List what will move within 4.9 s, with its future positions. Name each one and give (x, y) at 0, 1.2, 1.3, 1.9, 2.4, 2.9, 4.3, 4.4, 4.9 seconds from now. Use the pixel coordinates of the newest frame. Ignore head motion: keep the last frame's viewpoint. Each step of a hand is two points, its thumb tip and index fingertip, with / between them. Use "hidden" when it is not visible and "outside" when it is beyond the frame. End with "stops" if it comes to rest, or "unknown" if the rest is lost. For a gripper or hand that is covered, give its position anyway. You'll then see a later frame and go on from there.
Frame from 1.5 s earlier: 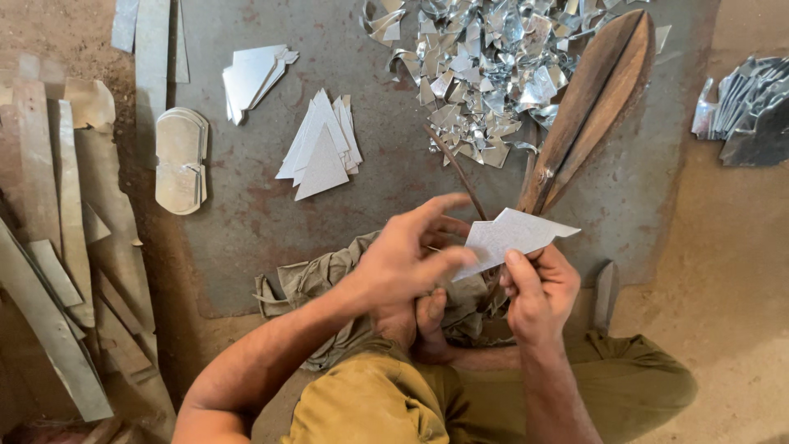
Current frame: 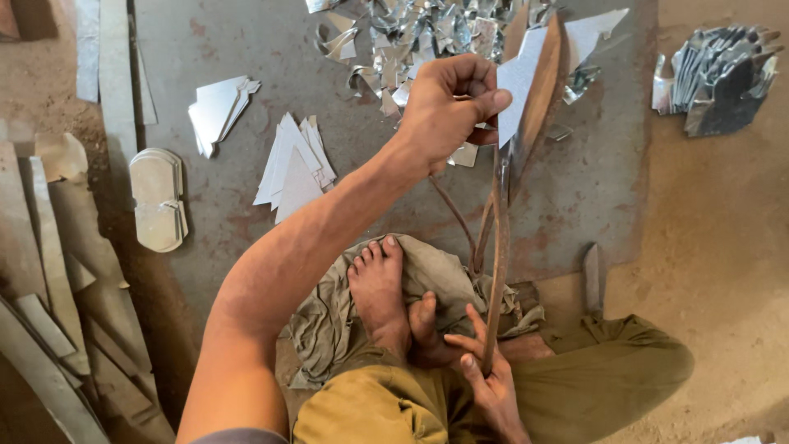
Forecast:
notched triangular sheet metal piece: (518, 80) (523, 89) (522, 83) (523, 80) (523, 79) (523, 81) (521, 73) (518, 77) (540, 9)
left hand: (508, 91)/(497, 97) (516, 92)/(507, 97) (515, 91)/(506, 96) (513, 92)/(503, 95) (516, 91)/(502, 97) (514, 95)/(504, 98) (511, 85)/(502, 87) (509, 89)/(499, 90) (521, 33)/(511, 37)
right hand: (464, 355)/(451, 342) (460, 329)/(466, 298) (463, 332)/(465, 301) (462, 333)/(462, 301) (462, 329)/(463, 296) (460, 330)/(463, 296) (462, 313)/(454, 291) (460, 315)/(452, 294) (460, 321)/(453, 300)

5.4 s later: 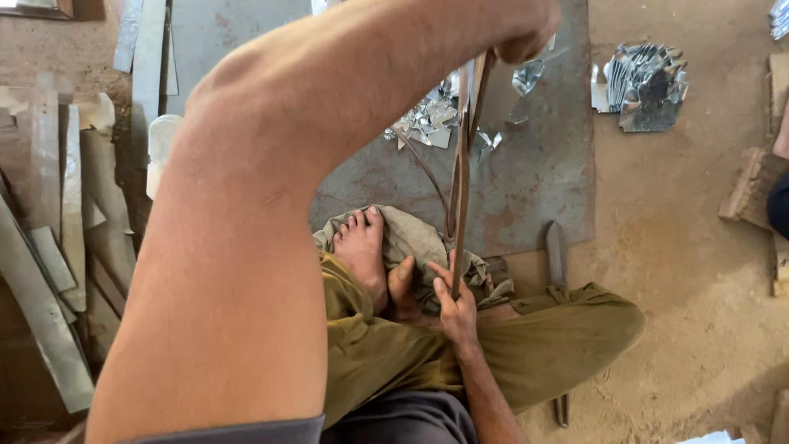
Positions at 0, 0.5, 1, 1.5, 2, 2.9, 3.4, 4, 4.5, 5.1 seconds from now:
notched triangular sheet metal piece: (499, 59) (507, 103) (506, 103) (506, 108) (507, 127) (515, 69) (353, 3) (351, 206) (378, 242) (231, 73)
left hand: (499, 68)/(506, 61) (501, 92)/(511, 83) (504, 99)/(517, 87) (509, 98)/(524, 84) (507, 111)/(525, 96) (506, 77)/(518, 59) outside (345, 199)/(342, 198) (372, 224)/(372, 218) (230, 64)/(227, 48)
right hand: (436, 277)/(429, 262) (439, 282)/(431, 267) (439, 276)/(437, 256) (435, 273)/(454, 242) (436, 291)/(428, 276) (435, 277)/(426, 264) (434, 266)/(456, 240) (379, 241)/(379, 235) (376, 261)/(366, 253) (416, 231)/(405, 229)

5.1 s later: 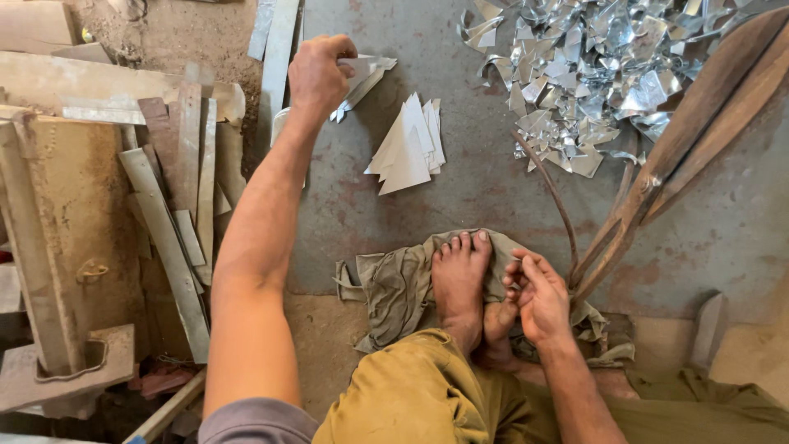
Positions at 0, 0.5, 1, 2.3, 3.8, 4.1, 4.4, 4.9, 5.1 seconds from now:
notched triangular sheet metal piece: (364, 69) (379, 76) (363, 88) stops
triangular sheet metal pieces: (403, 163) (403, 163) (411, 139) (477, 240) (475, 252) (483, 255) (488, 254) stops
left hand: (363, 55)/(364, 37) (374, 92)/(378, 34) (433, 154)/(397, 110) (479, 202)/(488, 231) (476, 223)/(480, 211) (492, 231)/(477, 202) (497, 240)/(483, 200) (492, 237)/(478, 199) (492, 241)/(486, 203)
right hand: (530, 258)/(516, 253) (533, 270)/(524, 265) (532, 276)/(524, 271) (459, 290)/(495, 242) (485, 279)/(496, 246) (500, 276)/(506, 247) (504, 276)/(510, 248) stops

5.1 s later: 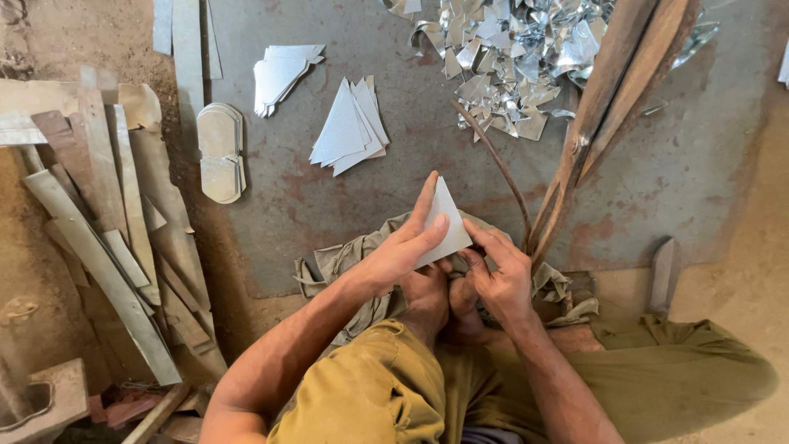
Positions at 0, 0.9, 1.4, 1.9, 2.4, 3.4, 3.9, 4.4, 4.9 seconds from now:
triangular sheet metal pieces: (443, 228) (445, 239) (445, 239) (452, 220) (452, 229) (448, 227) (456, 232) (464, 227) (476, 221)
left hand: (440, 218)/(434, 179) (444, 234)/(469, 212) (432, 231)/(471, 201) (449, 219)/(461, 186) (423, 199)/(439, 183) (453, 219)/(443, 180) (445, 219)/(447, 183) (457, 229)/(451, 174) (476, 239)/(462, 166)
right hand: (460, 249)/(465, 219) (452, 279)/(460, 246) (463, 274)/(474, 244) (451, 258)/(452, 239) (489, 257)/(494, 251) (468, 258)/(465, 224) (484, 253)/(484, 225) (486, 254)/(487, 224) (501, 251)/(500, 221)

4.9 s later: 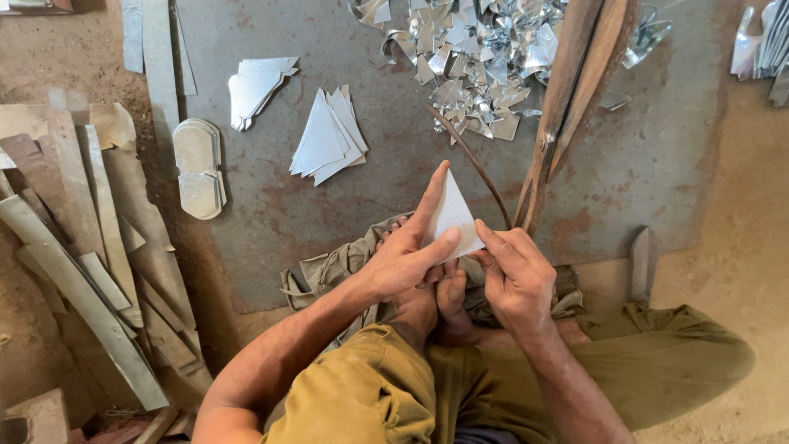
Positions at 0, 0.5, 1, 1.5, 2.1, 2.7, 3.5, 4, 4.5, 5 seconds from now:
large rusty metal shears: (546, 142) (546, 142) (548, 148) (547, 154) (536, 155) (541, 143) (545, 137) (545, 137) (542, 134) (545, 148)
triangular sheet metal pieces: (455, 222) (474, 171) (519, 38) (555, 60) (549, 58) (546, 66) (534, 275) (534, 247) outside (595, 82)
left hand: (456, 239)/(439, 169) (475, 210)/(454, 98) (510, 95)/outside (544, 114)/outside (537, 113)/outside (543, 113)/outside (510, 266)/(519, 202) (509, 239)/(508, 238) outside (550, 42)/(555, 36)
right hand: (482, 250)/(478, 221) (504, 227)/(529, 195) (477, 349)/(495, 326) (486, 328)/(505, 294) (491, 293)/(525, 265) (484, 286)/(489, 276) (535, 287)/(538, 277) (537, 259)/(544, 245) (483, 343)/(495, 310) (484, 347)/(493, 306)

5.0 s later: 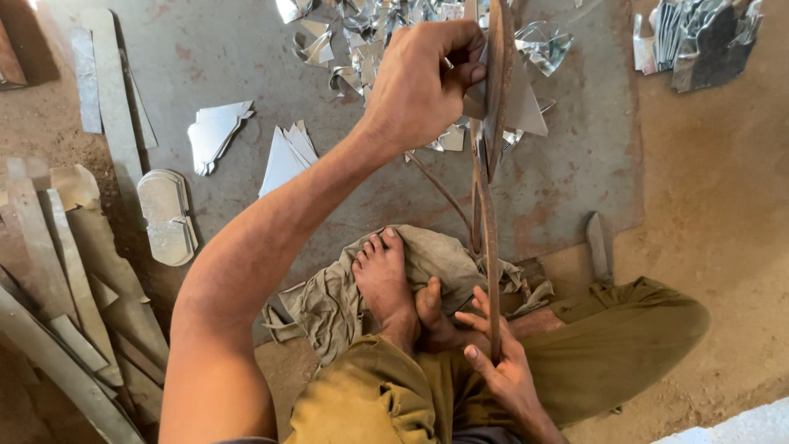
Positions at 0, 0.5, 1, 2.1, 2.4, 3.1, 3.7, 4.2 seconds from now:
triangular sheet metal pieces: (510, 92) (510, 84) (508, 87) (341, 10) (359, 232) (334, 231) (355, 226) (341, 174)
left hand: (467, 64)/(469, 59) (474, 61)/(466, 51) (476, 63)/(467, 49) (344, 20)/(337, 13) (348, 243)/(343, 234) (322, 258)/(323, 245) (355, 239)/(356, 222) (367, 179)/(335, 107)
right hand: (465, 347)/(469, 307) (463, 305)/(464, 283) (467, 277)/(460, 266) (452, 303)/(470, 267) (363, 251)/(358, 267) (379, 245)/(377, 216) (380, 227)/(393, 197) (364, 167)/(370, 176)

